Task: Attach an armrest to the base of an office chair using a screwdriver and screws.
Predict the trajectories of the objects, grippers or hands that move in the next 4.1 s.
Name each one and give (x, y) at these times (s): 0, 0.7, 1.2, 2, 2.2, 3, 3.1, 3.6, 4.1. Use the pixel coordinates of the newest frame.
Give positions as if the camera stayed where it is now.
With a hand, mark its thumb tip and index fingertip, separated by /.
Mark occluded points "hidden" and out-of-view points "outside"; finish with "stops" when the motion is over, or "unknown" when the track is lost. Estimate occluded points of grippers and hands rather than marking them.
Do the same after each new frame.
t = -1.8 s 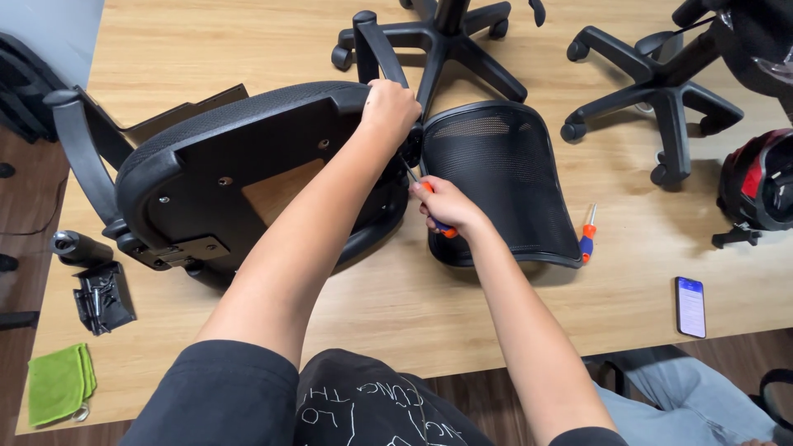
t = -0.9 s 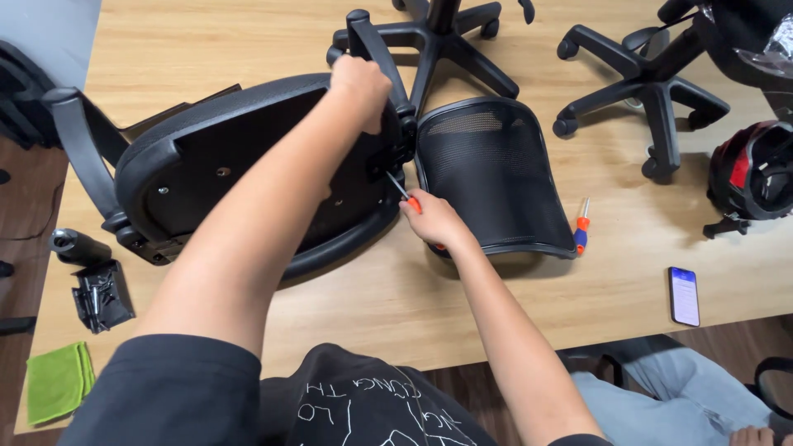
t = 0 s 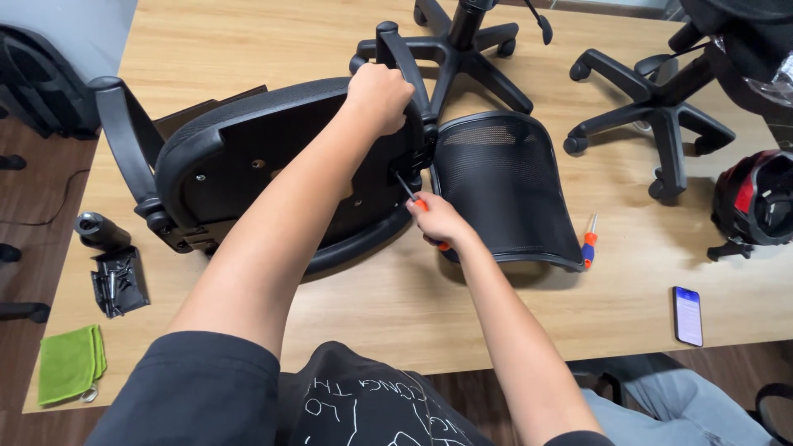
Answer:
black office chair seat with armrests: (287, 173) (329, 170) (317, 176) stops
orange and blue screwdriver: (421, 206) (398, 221) (345, 241) (292, 260) stops
left hand: (387, 114)/(385, 106) (369, 117)/(368, 68) (308, 144)/(307, 89) (318, 137)/(314, 84) stops
right hand: (408, 202)/(409, 198) (392, 224)/(398, 208) (332, 242)/(343, 226) (279, 259)/(293, 243) stops

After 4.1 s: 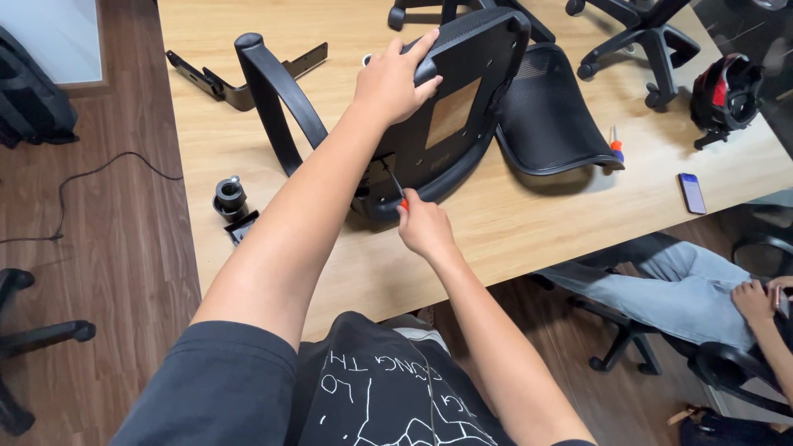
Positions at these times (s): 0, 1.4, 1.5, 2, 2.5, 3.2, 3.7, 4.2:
orange and blue screwdriver: (405, 204) (384, 203) (388, 202) (385, 220) stops
left hand: (437, 84)/(434, 31) (437, 81)/(434, 27) (437, 81)/(434, 27) (437, 78)/(434, 24) (438, 79)/(435, 24) (437, 79)/(434, 25) (438, 79)/(435, 25) (416, 93)/(408, 37)
right hand: (401, 207)/(406, 192) (382, 207)/(387, 193) (382, 208)/(386, 193) (382, 225)/(388, 211) (381, 222)/(388, 208) (383, 220)/(387, 208) (382, 221)/(387, 205) (380, 223)/(385, 211)

